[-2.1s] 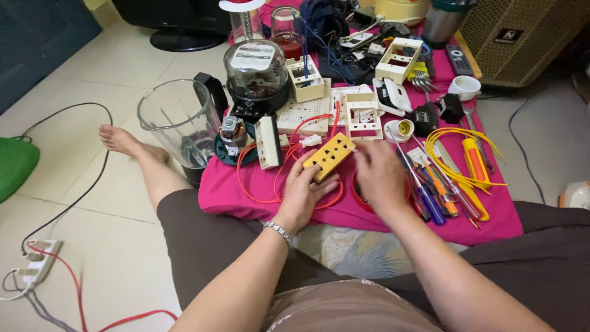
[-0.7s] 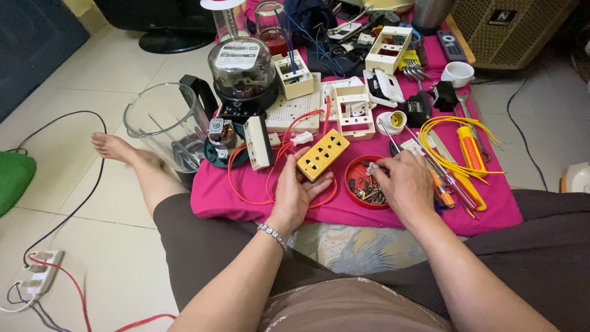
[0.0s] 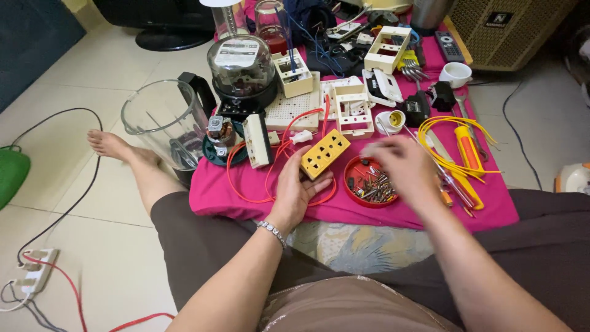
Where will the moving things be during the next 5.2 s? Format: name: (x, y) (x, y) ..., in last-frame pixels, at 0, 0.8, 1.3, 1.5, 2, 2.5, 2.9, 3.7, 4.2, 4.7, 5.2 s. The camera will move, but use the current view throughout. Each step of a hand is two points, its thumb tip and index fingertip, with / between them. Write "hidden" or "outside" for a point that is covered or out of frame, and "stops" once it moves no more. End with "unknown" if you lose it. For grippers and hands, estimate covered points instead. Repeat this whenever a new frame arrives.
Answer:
small grey-white cleaning wad: (367, 151) (329, 160) (306, 165) (310, 155) (324, 154) (332, 144) (330, 149) (312, 156) (305, 165) (307, 170) (315, 168)
right hand: (370, 153)/(375, 145) (307, 162)/(308, 155) (308, 174)/(309, 167) (316, 159)/(318, 153) (333, 158)/(331, 152) (335, 150)/(331, 139) (337, 150)/(332, 143) (317, 161)/(318, 155) (307, 172)/(308, 165) (312, 175)/(312, 167) (321, 170)/(319, 165)

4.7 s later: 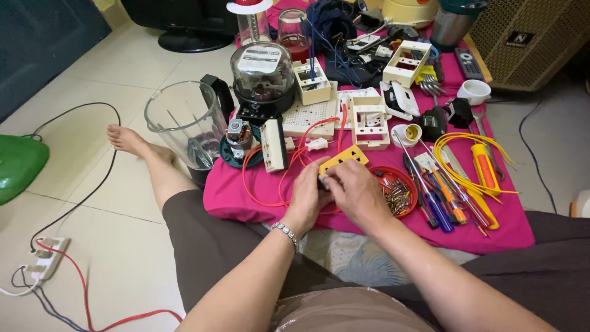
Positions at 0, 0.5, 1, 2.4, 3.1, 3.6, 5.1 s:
yellow power socket block: (343, 162) (340, 166) (339, 167) (337, 165) (338, 163) (337, 163) (332, 170)
small grey-white cleaning wad: (323, 177) (331, 176) (337, 173) hidden hidden hidden hidden
left hand: (314, 161)/(326, 157) (316, 162)/(327, 157) (319, 164)/(328, 158) (324, 169)/(322, 159) (326, 170)/(323, 159) (323, 168)/(321, 157) (333, 174)/(324, 154)
right hand: (327, 183)/(327, 175) (336, 178)/(334, 173) (343, 176)/(343, 172) (334, 182)/(341, 181) (330, 186)/(336, 185) (339, 178)/(344, 179) (341, 151)/(341, 149)

